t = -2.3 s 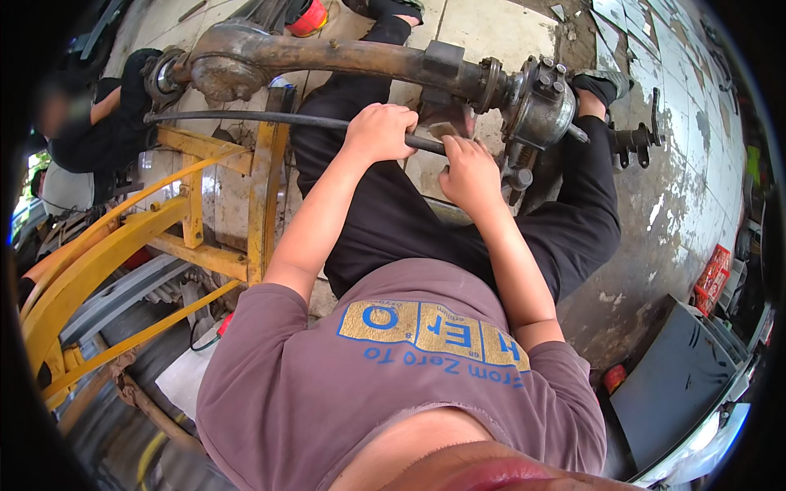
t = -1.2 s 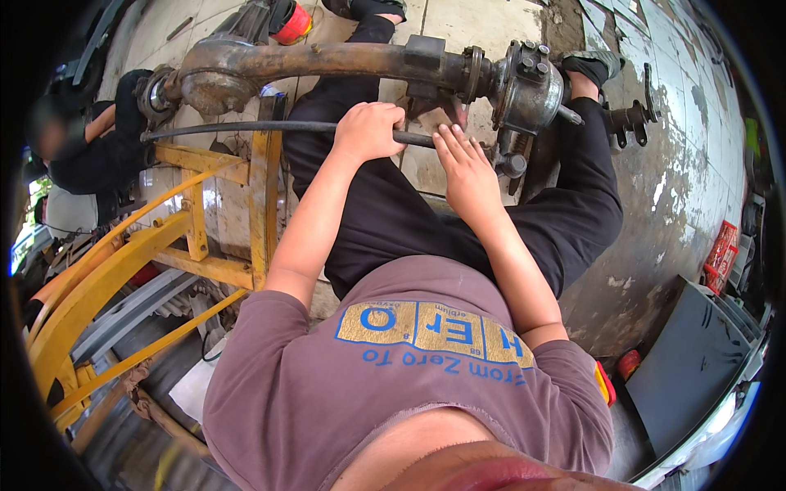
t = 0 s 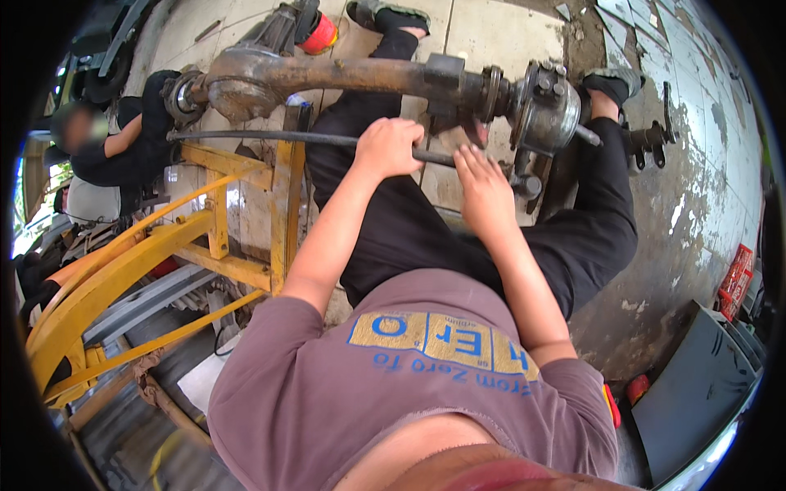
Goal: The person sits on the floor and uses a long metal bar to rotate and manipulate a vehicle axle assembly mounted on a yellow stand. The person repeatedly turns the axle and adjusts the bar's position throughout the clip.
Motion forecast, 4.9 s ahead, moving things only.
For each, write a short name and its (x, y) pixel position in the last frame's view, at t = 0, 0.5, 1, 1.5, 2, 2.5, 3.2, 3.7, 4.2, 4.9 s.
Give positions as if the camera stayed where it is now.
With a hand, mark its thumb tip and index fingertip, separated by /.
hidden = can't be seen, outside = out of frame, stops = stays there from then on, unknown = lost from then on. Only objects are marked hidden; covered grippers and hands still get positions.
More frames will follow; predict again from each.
right hand: (469, 183)/(460, 155) (471, 183)/(462, 158) (475, 181)/(466, 157) (472, 183)/(466, 158) (494, 176)/(478, 148) (469, 183)/(460, 155) (470, 177)/(458, 149) stops

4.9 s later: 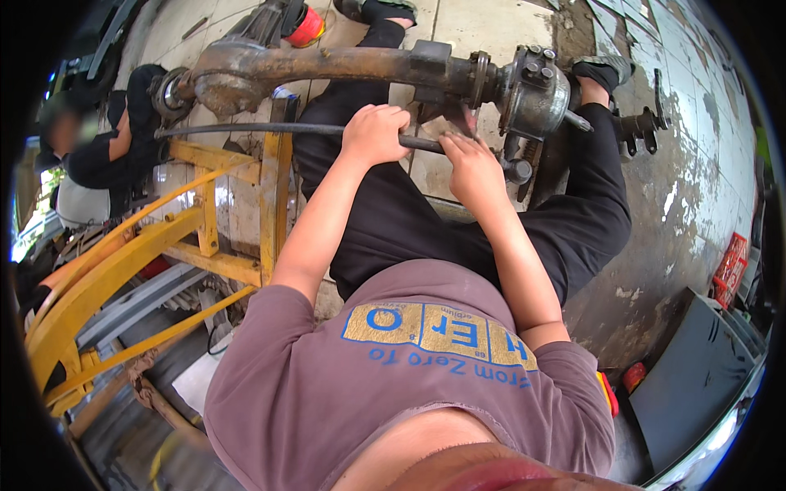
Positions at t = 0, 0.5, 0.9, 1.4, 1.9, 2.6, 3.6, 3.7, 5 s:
small piece of brown sandpaper: (447, 131) (448, 128) (448, 135) (449, 133) (449, 129) (458, 133) (444, 172) (445, 176) (459, 133)
right hand: (460, 163)/(448, 141) (461, 155)/(449, 134) (466, 168)/(451, 147) (465, 165)/(452, 142) (466, 161)/(454, 139) (469, 163)/(457, 140) (457, 181)/(448, 165) (463, 191)/(454, 177) (469, 164)/(459, 142)

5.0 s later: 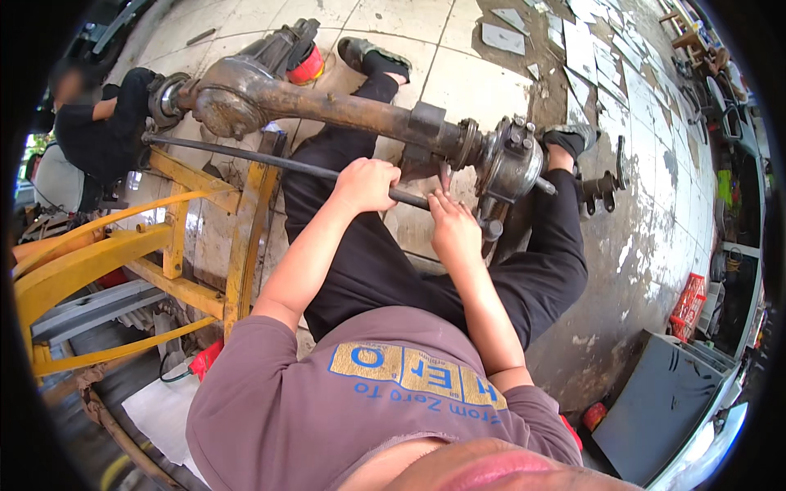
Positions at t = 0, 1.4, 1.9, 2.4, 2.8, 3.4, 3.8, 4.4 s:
small piece of brown sandpaper: (436, 190) (426, 185) (427, 180) (420, 179) (417, 181) (430, 193) (436, 193) (428, 184)
left hand: (388, 198)/(385, 188) (392, 193)/(385, 184) (390, 189)/(382, 180) (385, 188)/(376, 180) (380, 186)/(371, 178) (382, 193)/(377, 186) (392, 200)/(386, 190) (395, 197)/(395, 186)
right hand: (442, 219)/(435, 199) (436, 217)/(425, 188) (434, 211)/(424, 185) (420, 205)/(418, 191) (422, 203)/(420, 199) (433, 221)/(432, 204) (451, 231)/(438, 198) (436, 221)/(426, 190)

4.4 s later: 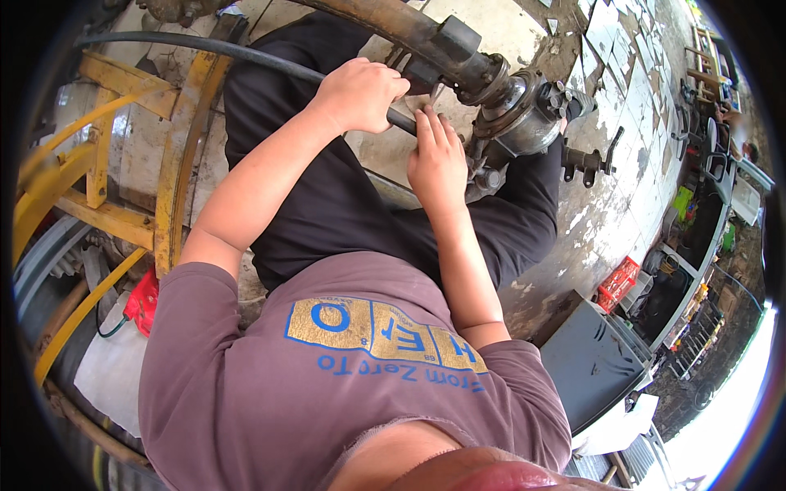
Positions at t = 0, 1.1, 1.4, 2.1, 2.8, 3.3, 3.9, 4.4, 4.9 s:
small piece of brown sandpaper: (424, 107) (420, 110) (399, 105) (397, 107) (414, 114) stops
left hand: (379, 113)/(383, 100) (369, 106)/(363, 93) (363, 104)/(360, 91) (362, 104)/(357, 88) (371, 111)/(366, 95) (369, 107)/(365, 91) (365, 107)/(365, 92) (366, 106)/(367, 88) (364, 106)/(357, 94)
right hand: (422, 150)/(421, 113) (402, 145)/(410, 116) (396, 148)/(400, 117) (406, 142)/(403, 108) (421, 146)/(420, 122) (415, 143)/(415, 118) (419, 142)/(418, 125) (420, 143)/(422, 122) (415, 139)/(416, 124)

